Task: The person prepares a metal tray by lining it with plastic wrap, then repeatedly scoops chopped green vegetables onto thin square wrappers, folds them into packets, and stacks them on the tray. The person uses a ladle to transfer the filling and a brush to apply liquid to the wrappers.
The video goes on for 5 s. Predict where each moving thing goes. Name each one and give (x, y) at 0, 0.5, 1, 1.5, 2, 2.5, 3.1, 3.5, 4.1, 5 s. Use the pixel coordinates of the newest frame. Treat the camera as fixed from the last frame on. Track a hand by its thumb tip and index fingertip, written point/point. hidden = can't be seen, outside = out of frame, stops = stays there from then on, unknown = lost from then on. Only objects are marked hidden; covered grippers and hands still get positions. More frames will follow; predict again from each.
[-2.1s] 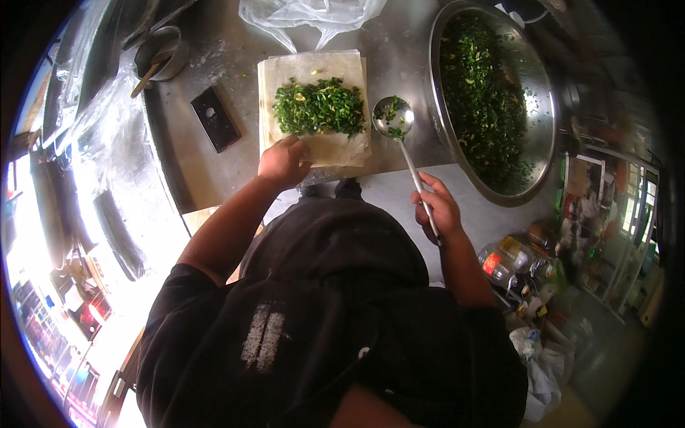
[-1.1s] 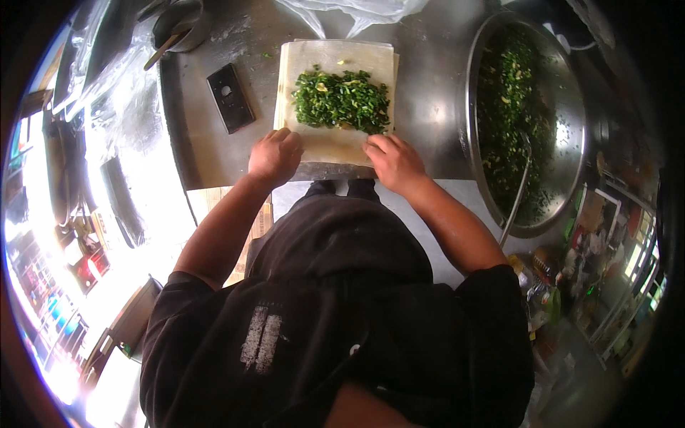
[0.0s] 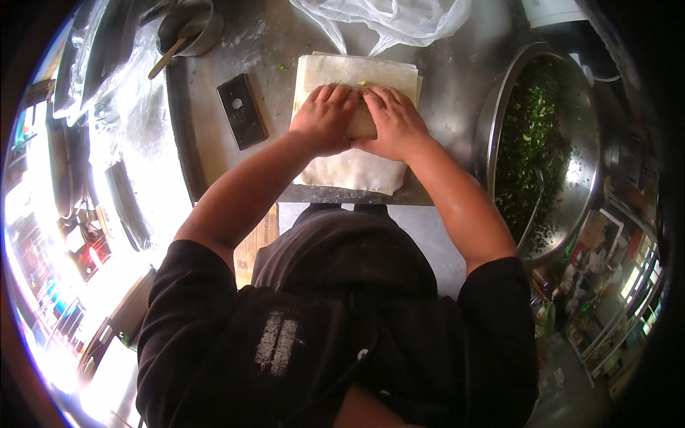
thin square wrapper: (359, 112) (359, 110) (358, 98) (358, 102) (355, 104) (359, 127) (360, 126) (357, 127) (356, 122) (329, 133)
left hand: (359, 138)/(358, 92) (361, 145)/(357, 95) (329, 75)/(329, 67) (324, 76)/(322, 69) (313, 72)/(312, 69) (356, 143)/(361, 102) (334, 139)/(339, 132) (358, 142)/(364, 100) (331, 115)/(315, 99) (292, 130)/(279, 123)
right hand: (361, 127)/(372, 93) (359, 141)/(373, 92) (397, 78)/(396, 69) (402, 84)/(404, 80) (407, 78)/(407, 76) (399, 145)/(400, 146) (397, 149)/(400, 150) (363, 143)/(369, 105) (393, 125)/(404, 110) (384, 127)/(382, 120)

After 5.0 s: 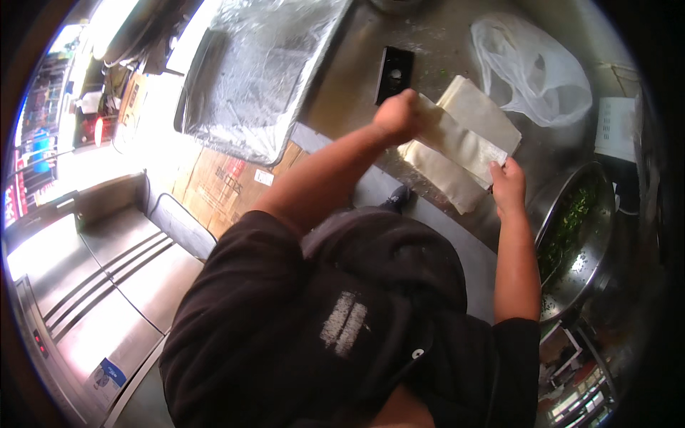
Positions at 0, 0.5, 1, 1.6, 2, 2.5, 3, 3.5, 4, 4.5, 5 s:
thin square wrapper: (458, 139) (245, 120) (229, 119) hidden hidden hidden hidden hidden hidden hidden hidden
thin square wrapper: (471, 118) (471, 118) (471, 118) (472, 147) (472, 138) (510, 107) (517, 102) (466, 143) stops
left hand: (423, 120)/(412, 108) (223, 113)/(221, 110) (287, 101)/(284, 94) (411, 160)/(412, 156) (422, 135)/(419, 134) (505, 64)/(498, 65) (525, 57)/(519, 53) (416, 156)/(414, 155) (416, 178)/(425, 168) (433, 189)/(459, 160) (422, 185)/(440, 157)
right hand: (487, 161)/(485, 156) (281, 124)/(287, 125) (419, 173)/(430, 161) (463, 195)/(467, 194) (470, 179)/(478, 171) (557, 138)/(549, 134) (573, 137)/(566, 131) (469, 201)/(470, 195) (491, 264)/(497, 254) (464, 294)/(469, 289) (458, 330)/(459, 326)

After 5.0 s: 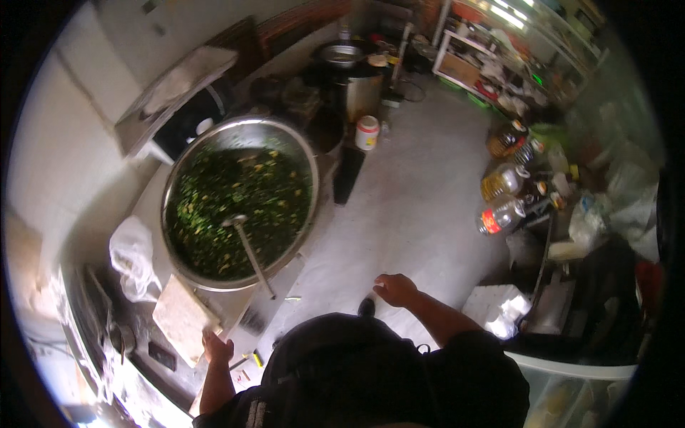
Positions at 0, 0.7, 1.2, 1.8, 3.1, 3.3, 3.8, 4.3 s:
left hand: (228, 343)/(209, 328) (275, 334)/(266, 335) (292, 316)/(284, 323) (375, 183)/(374, 192) (419, 80)/(411, 83) (413, 65)/(410, 70) (449, 63)/(448, 65) (455, 48)/(451, 48)
right hand: (375, 288)/(378, 281) (433, 276)/(437, 275) (445, 232)/(445, 228) (473, 139)/(466, 122) (491, 57)/(490, 62) (485, 44)/(487, 46) (468, 39)/(467, 39) (469, 33)/(470, 32)

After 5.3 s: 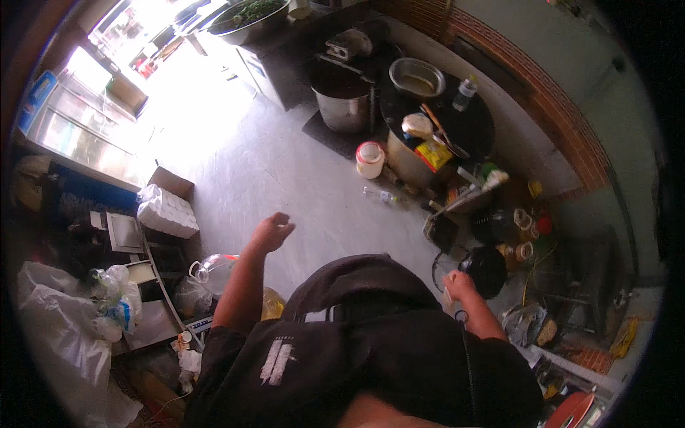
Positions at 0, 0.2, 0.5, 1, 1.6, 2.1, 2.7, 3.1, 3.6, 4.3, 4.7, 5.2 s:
wooden-handled pastry brush: (448, 291) (411, 218) (322, 145) (262, 119) (222, 81) (207, 63) (208, 22) (220, 16) (220, 22) (237, 12) (240, 7) (215, 26)
left hand: (292, 226)/(285, 220) (245, 250)/(242, 256) (240, 304)/(240, 312) (153, 179)/(155, 182) (146, 164)/(146, 169) (168, 69)/(169, 71) (208, 34)/(212, 32) (215, 35)/(219, 32) stops
right hand: (443, 279)/(449, 282) (404, 215)/(411, 215) (321, 152)/(325, 152) (265, 124)/(265, 124) (221, 86)/(225, 87) (208, 67)/(212, 66) (211, 26)/(213, 24) (223, 19)/(225, 18) (227, 22)/(230, 21) (239, 13)/(244, 14) (242, 11)/(245, 11) (216, 29)/(220, 29)

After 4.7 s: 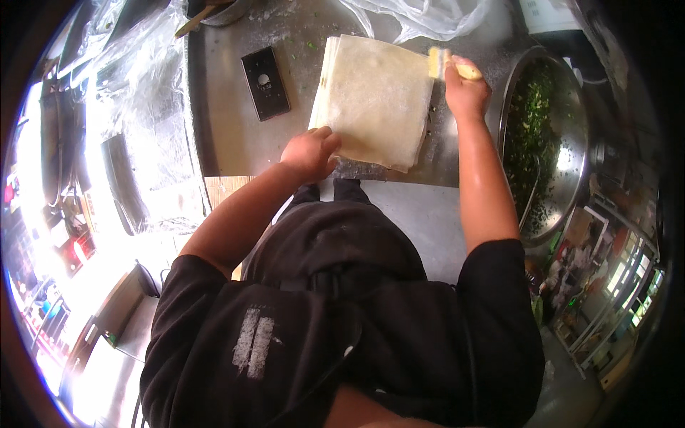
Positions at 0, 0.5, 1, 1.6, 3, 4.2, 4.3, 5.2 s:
thin square wrapper: (377, 102) (377, 102) (377, 102) (381, 96) (397, 104) (375, 104) stops
wooden-handled pastry brush: (452, 66) (394, 161) (452, 92) (458, 142) stops
left hand: (333, 158)/(334, 147) (334, 149)/(334, 146) (330, 152)/(333, 144) (340, 115)/(336, 113) (346, 82)/(359, 70) (330, 116)/(330, 120) (332, 118)/(331, 122) (336, 121)/(332, 122)
right hand: (428, 62)/(428, 57) (400, 162)/(399, 152) (443, 93)/(451, 83) (401, 160)/(409, 136) (488, 90)/(484, 82) (408, 125)/(406, 120) (414, 118)/(411, 116) (424, 120)/(433, 115)

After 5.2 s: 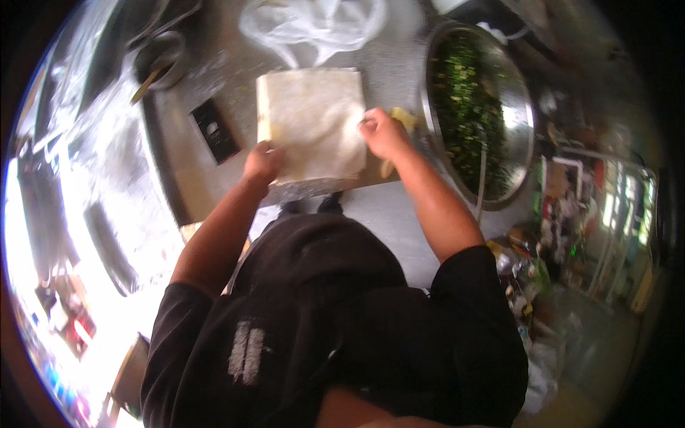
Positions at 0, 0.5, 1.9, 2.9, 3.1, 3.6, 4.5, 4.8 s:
long-handled metal ladle: (482, 171) (483, 152) (497, 137) (449, 140) (387, 147) (346, 141) (371, 135) (345, 154)
scoop of chopped green vegetables: hidden hidden (483, 99) (417, 90) (346, 107) (308, 116) (314, 125) (312, 125)
left hand: (284, 150)/(280, 152) (272, 155)/(268, 160) (266, 150)/(253, 155) (274, 167)/(268, 168) (280, 165)/(261, 154) (318, 134)/(279, 102) (310, 142)/(273, 111) (306, 142)/(271, 114)
right hand: (360, 125)/(368, 119) (476, 181)/(488, 164) (503, 146)/(493, 137) (470, 155)/(456, 141) (406, 159)/(391, 149) (362, 161)/(355, 141) (383, 168)/(381, 144) (364, 174)/(354, 155)

